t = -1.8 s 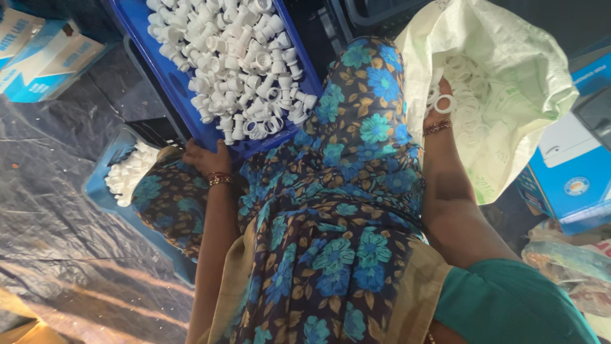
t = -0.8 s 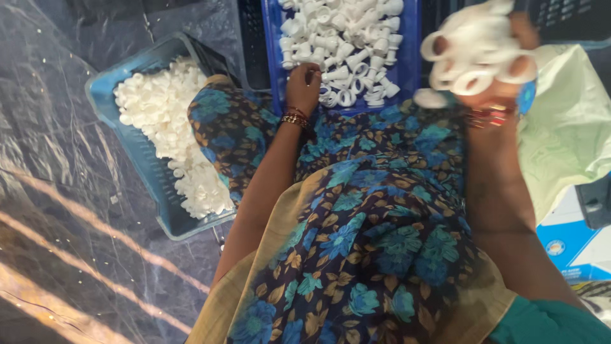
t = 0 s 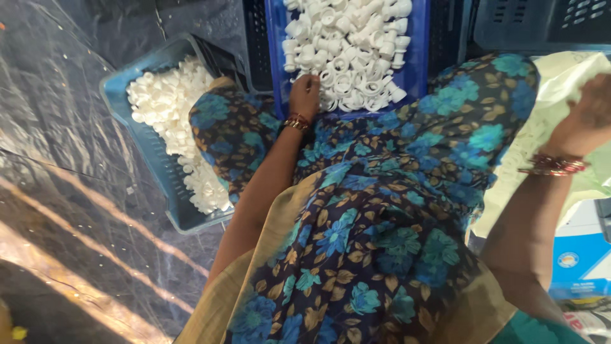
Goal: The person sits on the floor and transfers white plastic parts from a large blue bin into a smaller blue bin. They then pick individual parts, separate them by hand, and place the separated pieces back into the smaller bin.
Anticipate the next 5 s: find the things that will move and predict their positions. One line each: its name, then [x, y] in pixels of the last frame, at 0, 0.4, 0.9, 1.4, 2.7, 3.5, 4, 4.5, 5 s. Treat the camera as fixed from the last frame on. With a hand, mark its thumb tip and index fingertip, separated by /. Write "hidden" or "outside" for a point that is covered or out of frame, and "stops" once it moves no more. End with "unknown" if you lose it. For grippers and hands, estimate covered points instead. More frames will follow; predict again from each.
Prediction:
handful of white plastic rings: hidden hidden hidden hidden outside [374, 76] [362, 85] [362, 85] hidden
left hand: [319, 72]/[316, 74] [299, 92]/[297, 92] [294, 98]/[289, 94] [291, 94]/[283, 88] [287, 71]/[273, 58] [287, 68]/[278, 60] [307, 66]/[280, 60] [318, 39]/[305, 29] [384, 46]/[377, 24]
right hand: [580, 82]/[571, 86] [482, 136]/[482, 141] [452, 101]/[443, 106] [464, 94]/[447, 95] outside [385, 49]/[371, 47] [383, 67]/[375, 60] [384, 42]/[388, 20] [396, 28]/[397, 16]

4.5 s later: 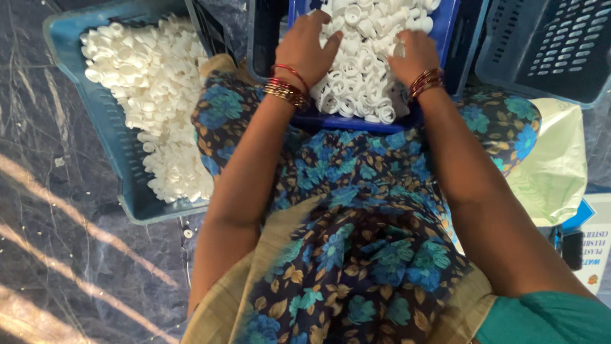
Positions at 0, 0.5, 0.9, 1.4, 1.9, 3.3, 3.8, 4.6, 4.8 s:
white plastic threaded fitting: hidden [400, 43] [349, 10] [363, 25] [346, 21] [369, 40] [369, 41] [365, 38] [360, 35]
white plastic ring nut: hidden hidden hidden [405, 62] [387, 58] [380, 41] [379, 42] [375, 40] [369, 36]
left hand: [335, 36]/[323, 22] [398, 60]/[393, 36] [364, 15]/[355, 22] [376, 24]/[363, 27] [363, 24]/[347, 19] [371, 52]/[367, 34] [372, 54]/[367, 34] [368, 50]/[362, 33] [364, 47]/[356, 30]
right hand: [391, 55]/[399, 35] [415, 45]/[417, 34] [390, 87]/[388, 72] [403, 65]/[405, 54] [385, 63]/[390, 58] [379, 55]/[383, 29] [375, 56]/[381, 32] [378, 51]/[390, 3] [376, 48]/[385, 3]

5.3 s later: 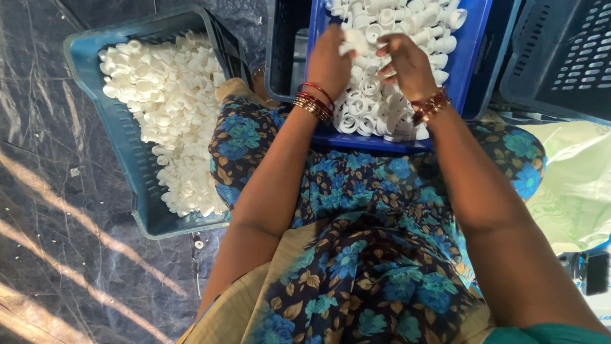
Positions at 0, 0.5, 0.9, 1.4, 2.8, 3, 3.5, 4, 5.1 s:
white plastic threaded fitting: hidden hidden hidden [338, 59] [384, 57] [389, 58] [385, 60] [384, 55] [315, 34]
left hand: [353, 54]/[343, 38] [354, 69]/[353, 46] [359, 82]/[369, 54] [358, 78]/[366, 57] [385, 69]/[385, 46] [388, 68]/[387, 49] [386, 70]/[386, 51] [383, 66]/[381, 47] [330, 45]/[312, 20]
right hand: [389, 54]/[382, 45] [366, 85]/[370, 70] [375, 73]/[378, 61] [402, 53]/[403, 49] [391, 68]/[394, 44] [403, 58]/[400, 38] [401, 68]/[398, 49] [398, 67]/[402, 33] [408, 72]/[406, 45]

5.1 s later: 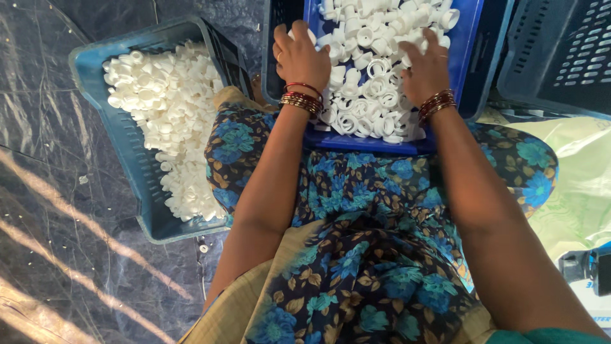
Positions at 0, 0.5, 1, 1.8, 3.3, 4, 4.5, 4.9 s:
white plastic threaded fitting: hidden [356, 54] [361, 53] [362, 51] [377, 52] stops
white plastic ring nut: hidden hidden [402, 62] [386, 63] [386, 52] stops
left hand: [326, 48]/[307, 25] [364, 63]/[358, 40] [375, 63]/[363, 41] [378, 57]/[362, 38] [384, 59]/[377, 45] [382, 58]/[379, 40] [382, 52]/[377, 40] [384, 51]/[379, 40]
right hand: [406, 73]/[402, 46] [408, 57]/[404, 52] [395, 67]/[397, 57] [382, 70]/[384, 54] [388, 56]/[384, 44] [383, 59]/[382, 42] [385, 68]/[384, 37] [390, 59]/[388, 32]

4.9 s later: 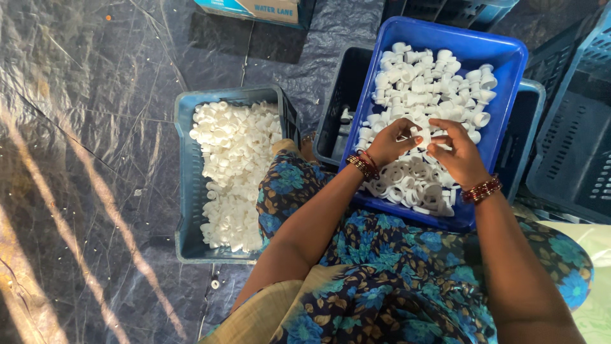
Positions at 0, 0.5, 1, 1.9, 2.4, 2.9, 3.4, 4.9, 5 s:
white plastic threaded fitting: hidden hidden [403, 127] [406, 132] [415, 142] [415, 144] [415, 144] hidden hidden
white plastic ring nut: hidden hidden hidden [437, 134] [423, 145] [424, 147] [423, 148] hidden hidden
left hand: [426, 139]/[422, 130] [427, 137]/[422, 124] [410, 126]/[404, 118] [416, 134]/[413, 123] [417, 150]/[414, 137] [417, 152]/[412, 140] [417, 153]/[412, 141] [415, 145]/[409, 137] [416, 146]/[411, 136]
right hand: [430, 147]/[431, 125] [430, 146]/[431, 125] [421, 180]/[417, 168] [435, 138]/[439, 137] [424, 157]/[425, 137] [429, 153]/[429, 133] [427, 155]/[433, 128] [424, 153]/[422, 136] [425, 152]/[423, 137]

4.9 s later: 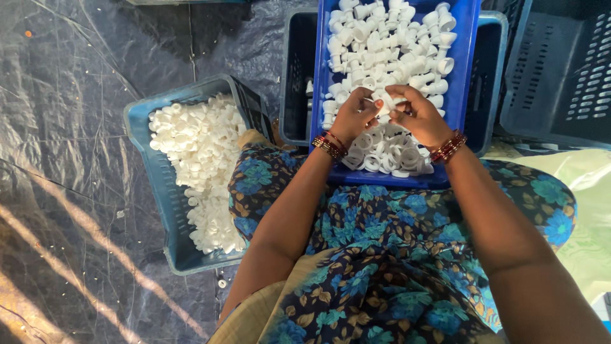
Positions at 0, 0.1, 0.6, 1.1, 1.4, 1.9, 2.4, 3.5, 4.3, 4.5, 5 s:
white plastic threaded fitting: [383, 101] [385, 102] [385, 108] [389, 119] [338, 84] [312, 93] hidden hidden hidden hidden hidden
white plastic threaded fitting: hidden hidden hidden hidden hidden hidden [376, 105] [372, 89] [385, 109] stops
white plastic ring nut: hidden hidden hidden hidden hidden hidden hidden [395, 122] [395, 108] stops
left hand: [383, 104]/[376, 97] [384, 105]/[378, 96] [387, 119]/[378, 100] [385, 126]/[385, 106] [342, 98]/[335, 78] [348, 106]/[329, 82] [385, 106]/[372, 96] [373, 96]/[370, 90] [390, 117]/[387, 102] [389, 116]/[388, 101] [388, 114]/[383, 100]
right hand: [394, 111]/[389, 93] [395, 110]/[390, 93] [395, 109]/[390, 101] [394, 112]/[394, 111] [408, 107]/[411, 99] [414, 125]/[412, 99] [391, 124]/[388, 104] [386, 133]/[392, 120] [400, 112]/[395, 98] [404, 108]/[402, 88] [403, 111]/[405, 81]

